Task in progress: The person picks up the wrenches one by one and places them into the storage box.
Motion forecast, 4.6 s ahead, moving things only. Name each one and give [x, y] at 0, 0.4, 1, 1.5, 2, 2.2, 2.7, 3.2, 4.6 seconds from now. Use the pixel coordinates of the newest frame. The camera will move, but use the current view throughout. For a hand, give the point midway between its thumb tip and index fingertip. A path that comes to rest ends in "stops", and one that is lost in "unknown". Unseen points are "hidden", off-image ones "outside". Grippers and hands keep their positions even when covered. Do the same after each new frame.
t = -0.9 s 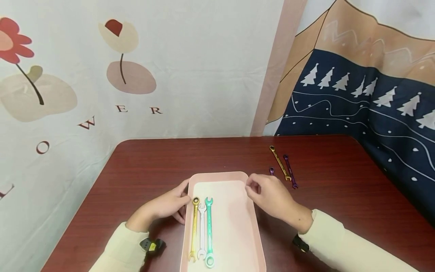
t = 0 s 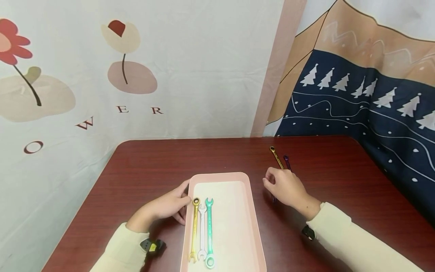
right hand: [260, 181] [264, 182] [267, 185] [267, 187] [269, 187] [269, 187] [270, 186] [270, 187] [266, 187]

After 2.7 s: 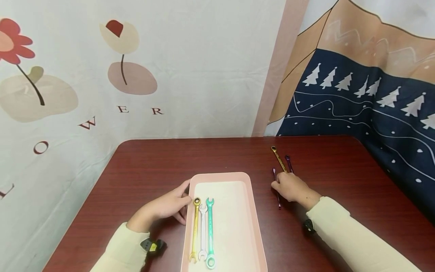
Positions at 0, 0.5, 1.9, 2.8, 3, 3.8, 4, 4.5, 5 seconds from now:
light purple wrench: [277, 188] [276, 188] [273, 189] [265, 191] [264, 192] [257, 197] [254, 199] [247, 205] [241, 212]
right hand: [271, 187] [271, 187] [267, 187] [257, 190] [255, 191] [246, 191] [244, 194] [239, 201] [232, 208]

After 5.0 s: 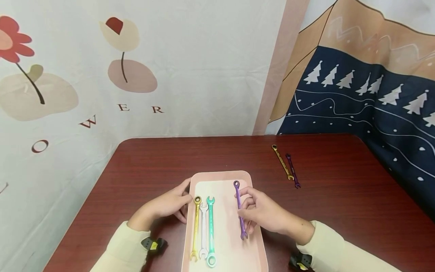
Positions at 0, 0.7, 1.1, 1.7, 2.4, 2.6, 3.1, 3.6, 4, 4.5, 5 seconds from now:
light purple wrench: [240, 210] [232, 222] [229, 225] [226, 225] [222, 226] [222, 227] [223, 229] [223, 228] [220, 233] [218, 235] [217, 234]
right hand: [231, 206] [221, 212] [218, 214] [215, 214] [213, 217] [213, 217] [213, 215] [212, 214] [212, 217] stops

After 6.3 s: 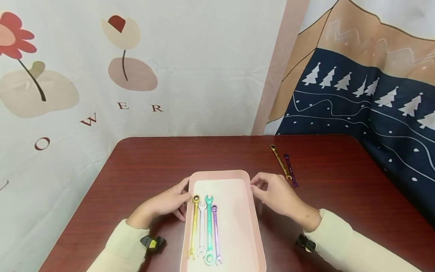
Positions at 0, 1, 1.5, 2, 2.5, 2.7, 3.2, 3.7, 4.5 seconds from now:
right hand: [245, 188] [268, 170] [272, 166] [274, 165] [275, 167] [276, 167] [276, 168] [275, 171] [276, 172]

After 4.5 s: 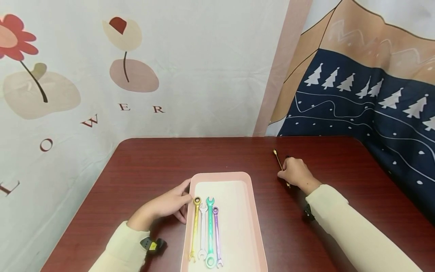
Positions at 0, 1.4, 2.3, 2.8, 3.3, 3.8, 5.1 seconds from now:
gold wrench: [281, 168] [281, 168] [269, 170] [261, 176] [257, 182] [254, 188] [236, 213]
right hand: [278, 174] [276, 172] [264, 173] [254, 179] [251, 186] [247, 191] [229, 220]

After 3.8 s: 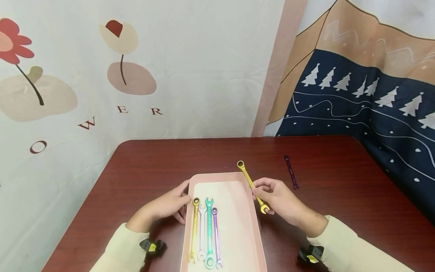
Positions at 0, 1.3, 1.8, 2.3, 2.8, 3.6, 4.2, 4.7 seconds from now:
gold wrench: [253, 187] [235, 213] [228, 221] [227, 224] [225, 226] [221, 230] stops
right hand: [246, 191] [228, 220] [220, 226] [219, 228] [220, 233] [217, 236] [217, 237] [219, 234]

